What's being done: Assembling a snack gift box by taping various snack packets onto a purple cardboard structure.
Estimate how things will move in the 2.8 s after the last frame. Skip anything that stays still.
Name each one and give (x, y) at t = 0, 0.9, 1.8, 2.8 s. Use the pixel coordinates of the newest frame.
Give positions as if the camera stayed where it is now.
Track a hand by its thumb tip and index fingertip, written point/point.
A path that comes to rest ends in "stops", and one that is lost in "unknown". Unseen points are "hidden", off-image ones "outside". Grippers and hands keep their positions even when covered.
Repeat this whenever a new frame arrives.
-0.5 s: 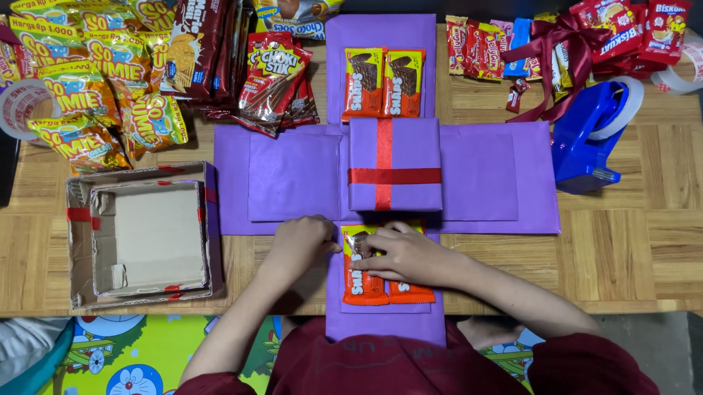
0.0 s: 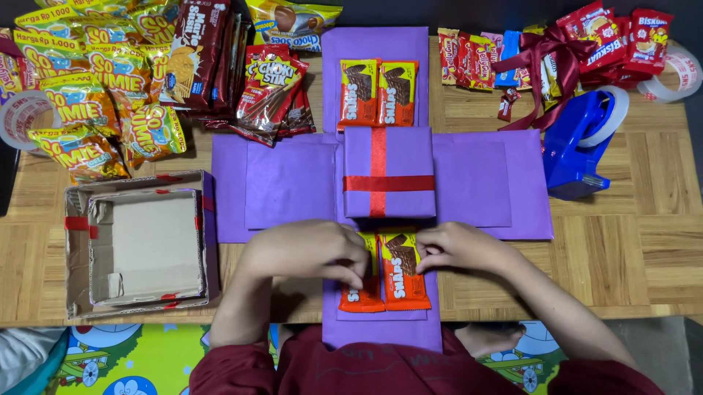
red Choki Stix snack packet: (268, 93) (268, 93) (282, 93) (278, 123)
left hand: (366, 290)/(349, 276) (298, 107)/(293, 95) (308, 121)/(290, 78) (256, 125)/(265, 110)
right hand: (421, 272)/(431, 258) (417, 128)/(430, 136) (386, 71)/(379, 68) (282, 192)/(260, 171)

